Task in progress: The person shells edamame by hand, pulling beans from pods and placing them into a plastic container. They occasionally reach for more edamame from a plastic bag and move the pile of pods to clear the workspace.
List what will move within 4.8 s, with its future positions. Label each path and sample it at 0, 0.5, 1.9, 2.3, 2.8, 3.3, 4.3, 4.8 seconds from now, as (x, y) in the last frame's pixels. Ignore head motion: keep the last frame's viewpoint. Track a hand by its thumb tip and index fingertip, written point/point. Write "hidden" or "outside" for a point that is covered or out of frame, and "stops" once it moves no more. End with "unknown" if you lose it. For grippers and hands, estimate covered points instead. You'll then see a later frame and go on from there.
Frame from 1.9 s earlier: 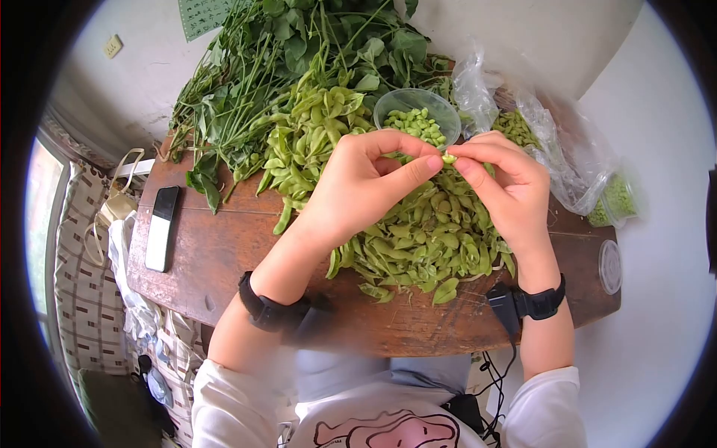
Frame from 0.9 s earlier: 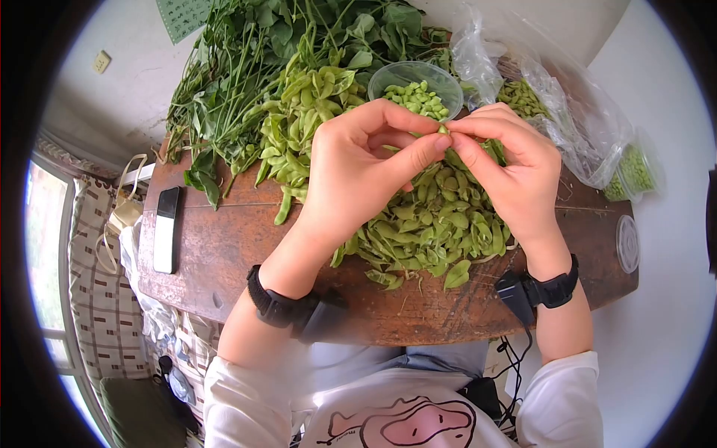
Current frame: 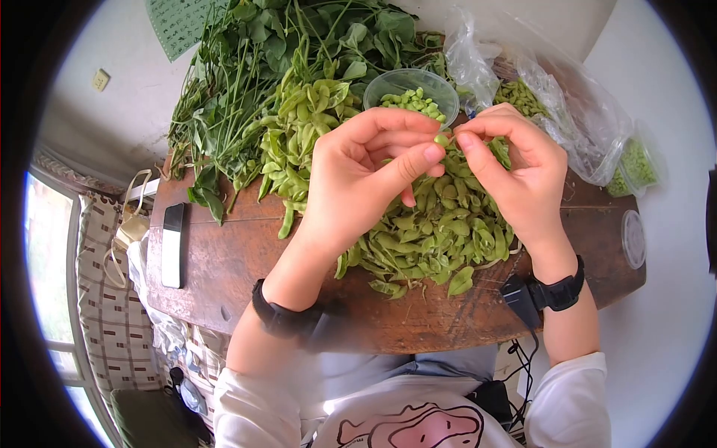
left hand: (436, 149)/(429, 124) (424, 138)/(425, 123) (431, 144)/(434, 111) (440, 155)/(424, 106) (437, 156)/(418, 103) (438, 162)/(420, 101) (436, 156)/(421, 101) (430, 159)/(420, 105)
right hand: (463, 140)/(466, 131) (466, 148)/(460, 136) (466, 149)/(470, 141) (461, 144)/(464, 137) (458, 150)/(462, 143) (460, 148)/(463, 143) (459, 148)/(459, 141) (453, 151)/(456, 145)

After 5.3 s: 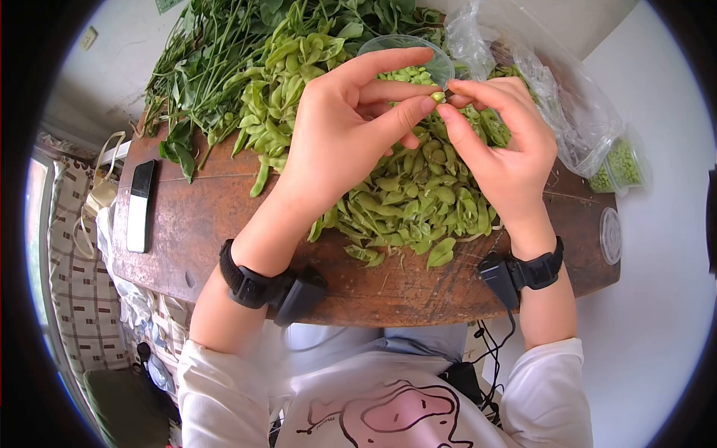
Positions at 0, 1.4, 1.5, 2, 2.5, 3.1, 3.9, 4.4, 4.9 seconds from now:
green edamame pod: hidden hidden hidden hidden hidden hidden hidden (501, 81) (445, 104)
left hand: (429, 105)/(423, 60) (382, 61)/(383, 61) (375, 55)/(379, 61) (339, 36)/(379, 64) (352, 39)/(388, 69) (358, 41)/(391, 70) (365, 47)/(391, 71) (424, 99)/(423, 84) (440, 126)/(429, 106)
right hand: (451, 109)/(457, 93) (464, 93)/(470, 61) (474, 91)/(479, 66) (522, 86)/(517, 80) (537, 74)/(548, 54) (546, 85)/(545, 92) (545, 80)/(548, 77) (523, 72)/(508, 68) (479, 89)/(456, 81)

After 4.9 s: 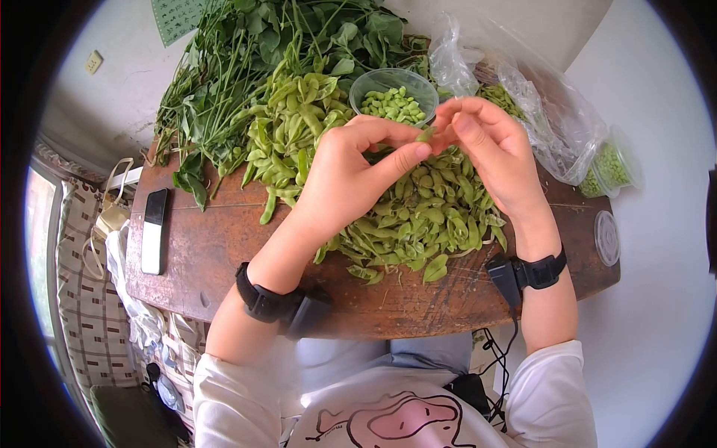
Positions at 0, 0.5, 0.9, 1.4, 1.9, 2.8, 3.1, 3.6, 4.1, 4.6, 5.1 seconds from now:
green edamame pod: (426, 134) (353, 85) (329, 75) (390, 93) (439, 133) (436, 141) (439, 164) (437, 196) (433, 190) (433, 217) (434, 194)
left hand: (423, 155)/(414, 137) (371, 98)/(360, 89) (344, 84)/(330, 75) (373, 102)/(371, 86) (427, 151)/(425, 111) (426, 155)/(425, 130) (428, 172)/(431, 133) (433, 207)/(426, 157) (430, 199)/(416, 163) (421, 216)/(400, 199) (426, 207)/(417, 181)
right hand: (454, 119)/(435, 113) (548, 85)/(496, 99) (479, 135)/(477, 127) (461, 134)/(450, 116) (448, 139)/(443, 129) (443, 148)/(439, 116) (441, 172)/(439, 122) (431, 209)/(414, 133) (431, 201)/(441, 84) (430, 233)/(429, 101) (426, 217)/(442, 70)

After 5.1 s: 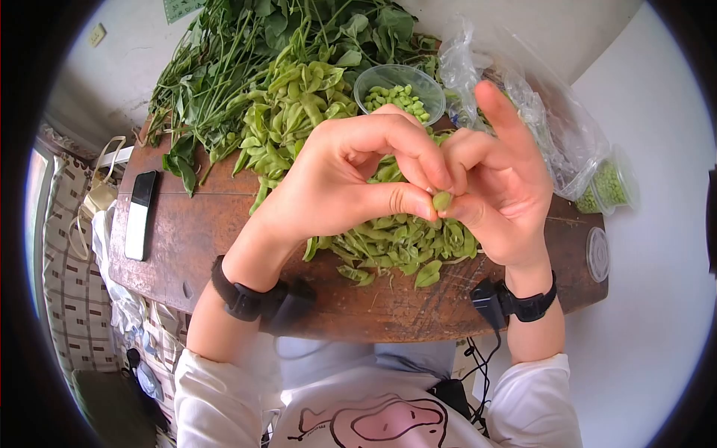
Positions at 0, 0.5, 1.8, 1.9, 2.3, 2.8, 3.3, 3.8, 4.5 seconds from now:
green edamame pod: (443, 202) (428, 183) (430, 166) (425, 162) (419, 144) hidden hidden hidden hidden
shelled green edamame bean: hidden hidden (440, 170) (436, 166) (445, 156) (482, 112) (452, 132) (421, 153) (416, 170)
left hand: (432, 215)/(426, 186) (427, 201)/(422, 171) (392, 165)/(404, 158) (388, 163)/(406, 150) (390, 145)/(401, 135) (315, 79)/(292, 76) (417, 143)/(408, 133) (415, 159)/(413, 151) (404, 179)/(405, 166)
right hand: (432, 225)/(466, 72) (436, 192)/(492, 158) (428, 183)/(440, 164) (430, 169)/(437, 147) (433, 162)/(449, 144) (477, 120)/(481, 104) (422, 157)/(429, 138) (428, 168)/(430, 154) (424, 177)/(425, 163)

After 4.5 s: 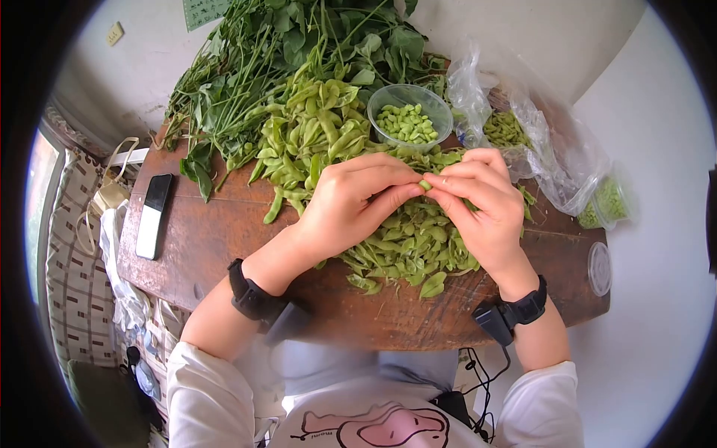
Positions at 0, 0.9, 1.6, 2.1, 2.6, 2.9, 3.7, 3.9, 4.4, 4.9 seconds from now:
shelled green edamame bean: (425, 185) (434, 176) (429, 178) (433, 174) hidden hidden hidden hidden hidden (440, 163)
left hand: (413, 193)/(414, 181) (184, 164)/(158, 145) (169, 194)/(137, 190) (364, 74)/(360, 64) (441, 172)/(440, 152) (435, 175)/(434, 162) (435, 176)/(429, 168) stops
right hand: (431, 192)/(433, 179) (439, 185)/(446, 173) (432, 188)/(439, 176) (437, 184)/(442, 171) (442, 178)/(449, 164) (450, 174)/(452, 160) stops

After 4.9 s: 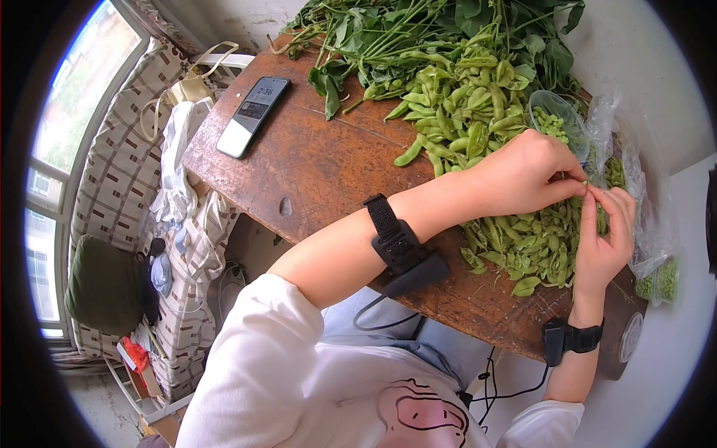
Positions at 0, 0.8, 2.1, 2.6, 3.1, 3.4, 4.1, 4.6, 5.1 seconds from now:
left hand: (575, 194)/(576, 180) (581, 164)/(573, 147) (573, 186)/(591, 173) (575, 196)/(590, 184) (577, 199)/(587, 189) (580, 194)/(588, 182) (578, 200)/(593, 186) (545, 129)/(553, 106) (548, 124)/(558, 103)
right hand: (588, 196)/(593, 190) (603, 196)/(609, 174) (583, 198)/(591, 185) (588, 203)/(596, 200) (589, 205)/(601, 202) (601, 207)/(610, 197) (592, 201)/(601, 200) (606, 199)/(610, 183) (599, 187)/(601, 180)

